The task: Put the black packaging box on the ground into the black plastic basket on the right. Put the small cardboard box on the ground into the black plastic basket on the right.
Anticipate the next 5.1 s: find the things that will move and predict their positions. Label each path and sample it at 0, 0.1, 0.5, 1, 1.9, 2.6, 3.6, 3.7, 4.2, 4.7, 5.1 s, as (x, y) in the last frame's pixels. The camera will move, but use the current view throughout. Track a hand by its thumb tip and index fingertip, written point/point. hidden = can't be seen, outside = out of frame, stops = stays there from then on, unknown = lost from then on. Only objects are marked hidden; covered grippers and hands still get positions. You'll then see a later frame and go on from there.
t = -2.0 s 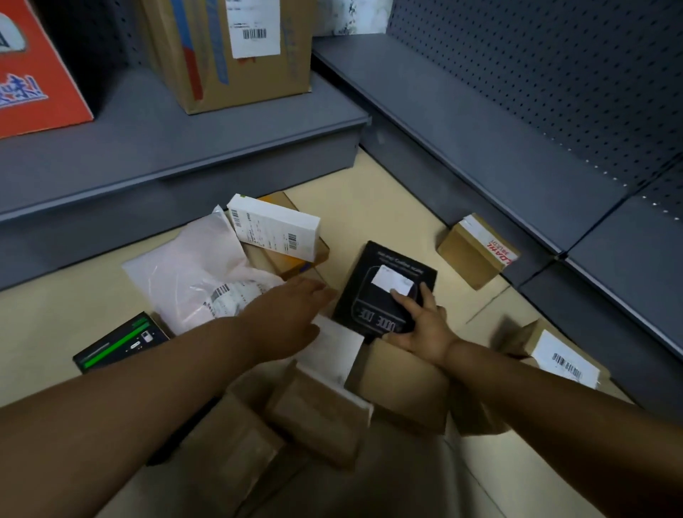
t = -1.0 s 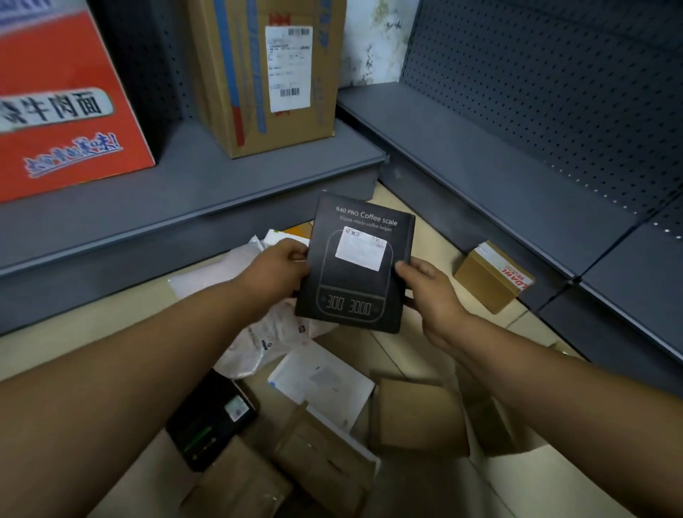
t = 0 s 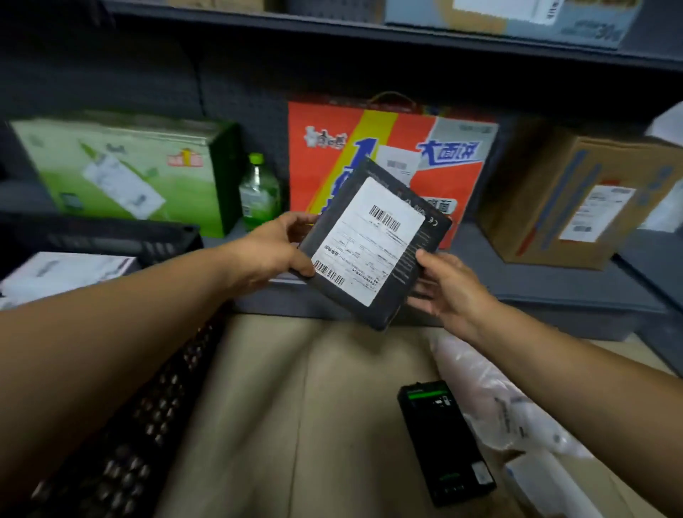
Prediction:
black coffee scale box: (374, 244) (336, 227) (155, 191) outside outside outside outside stops
black box with green stripe: (445, 441) (445, 441) (445, 441) (445, 441) (445, 441) (445, 441) (445, 441) (445, 441) (434, 436) (400, 403) (353, 339)
left hand: (318, 281)/(325, 226) (266, 273)/(281, 221) (15, 222)/(46, 157) outside outside outside (17, 323)/(46, 271) (99, 302)/(131, 253) (367, 375)/(400, 342) (348, 377)/(369, 337) (328, 322)/(331, 309)
right hand: (411, 254)/(414, 253) (372, 229)/(377, 221) (175, 187)/(198, 137) outside outside/(13, 373) outside (188, 315)/(172, 255) (259, 313)/(245, 258) (428, 444)/(439, 401) (406, 456)/(428, 381) (380, 400)/(390, 322)

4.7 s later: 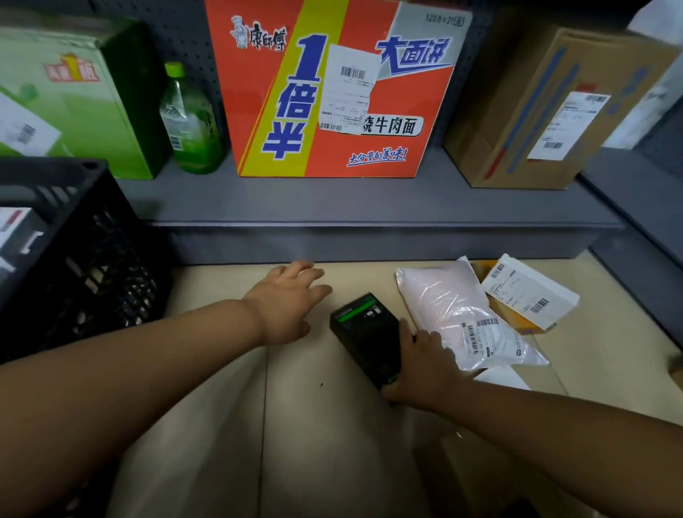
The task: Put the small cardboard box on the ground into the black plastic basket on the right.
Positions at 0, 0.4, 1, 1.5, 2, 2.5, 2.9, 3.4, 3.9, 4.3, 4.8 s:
black box with green stripe: (370, 340) (311, 282) (313, 255) (288, 218) (91, 154) outside outside outside outside outside outside
left hand: (312, 322)/(333, 278) (283, 265)/(286, 250) (260, 269)/(280, 221) (217, 217)/(215, 180) outside outside outside outside outside outside (279, 262)/(315, 212)
right hand: (377, 391)/(398, 316) (347, 342)/(354, 259) (355, 261)/(364, 261) (315, 271)/(339, 236) (150, 234)/(154, 134) outside outside outside outside outside (375, 251)/(358, 201)

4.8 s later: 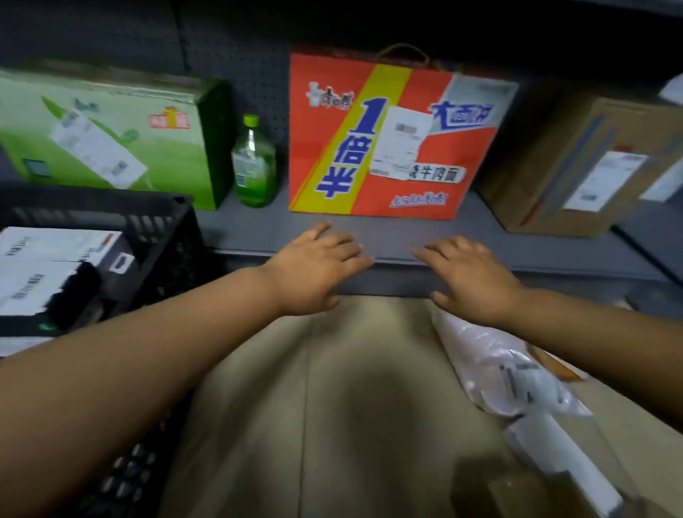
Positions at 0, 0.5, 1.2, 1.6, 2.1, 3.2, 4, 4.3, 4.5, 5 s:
small cardboard box with label: hidden (537, 510) (508, 499) (462, 387) (430, 321) (17, 261) (104, 293) (132, 292) stops
left hand: (339, 295)/(374, 251) (522, 501)/(517, 422) (489, 510)/(504, 412) (420, 405)/(437, 339) (383, 348)/(408, 249) (70, 301)/(35, 235) (130, 316)/(141, 295) (130, 318)/(147, 282) (131, 315)/(148, 272) (121, 317)/(159, 275)
right hand: (426, 289)/(411, 242) (549, 482)/(521, 426) (555, 473)/(528, 426) (493, 451)/(488, 368) (439, 362)/(457, 293) (129, 197)/(127, 170) (144, 208)/(135, 211) (146, 208)/(135, 211) (148, 208)/(135, 210) (153, 209)/(135, 211)

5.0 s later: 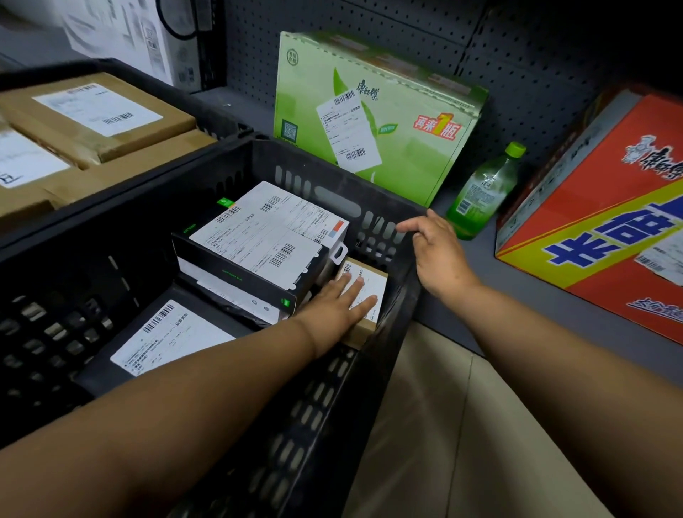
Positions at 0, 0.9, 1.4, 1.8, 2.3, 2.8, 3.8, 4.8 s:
small cardboard box with label: (359, 297) (359, 294) (360, 294) (360, 295) (366, 260) (363, 295) (360, 298) hidden
left hand: (329, 314)/(376, 289) (365, 326)/(384, 290) (368, 323)/(377, 297) (352, 317)/(380, 295) (351, 297)/(398, 267) (354, 299)/(361, 254) (340, 314)/(372, 285) (532, 298)/(567, 255)
right hand: (422, 232)/(399, 225) (424, 231)/(399, 225) (424, 234)/(399, 226) (424, 235)/(397, 227) (416, 231)/(406, 211) (377, 287)/(373, 220) (386, 261)/(370, 234) (599, 329)/(606, 263)

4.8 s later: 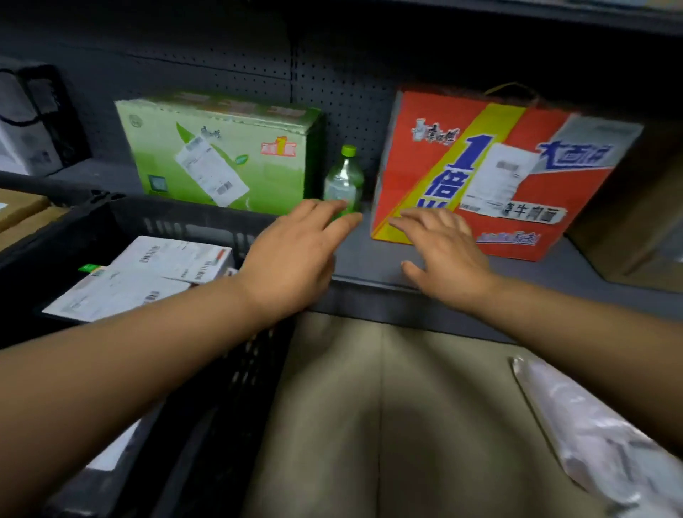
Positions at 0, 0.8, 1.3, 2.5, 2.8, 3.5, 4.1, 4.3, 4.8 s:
small taped cardboard box: hidden outside outside (373, 243) (172, 205) (198, 280) (223, 282) stops
left hand: (324, 256)/(347, 219) (583, 448)/(614, 410) outside/(645, 463) (331, 282)/(330, 188) (209, 256)/(140, 184) (173, 307)/(161, 265) stops
right hand: (401, 264)/(390, 216) outside/(671, 487) outside/(682, 476) (406, 284)/(407, 181) (203, 254)/(216, 133) (221, 303)/(203, 229) (236, 307)/(217, 249) (230, 314)/(216, 251) (234, 326)/(211, 255)

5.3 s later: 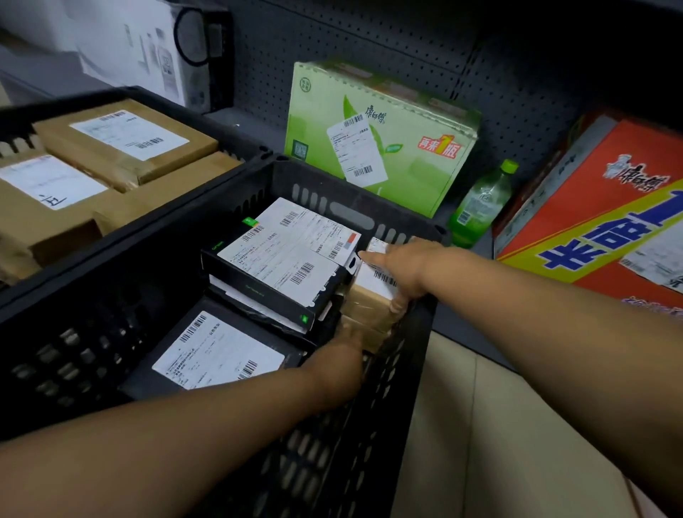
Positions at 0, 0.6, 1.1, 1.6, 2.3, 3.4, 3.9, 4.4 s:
small cardboard box with label: (363, 333) (366, 335) (381, 342) hidden hidden hidden hidden hidden
left hand: (351, 363)/(357, 334) (340, 368)/(350, 318) (357, 335)/(372, 324) (612, 384)/(650, 362) outside outside outside outside
right hand: (392, 311)/(358, 248) (395, 312)/(358, 251) (404, 280)/(396, 214) outside outside outside outside outside

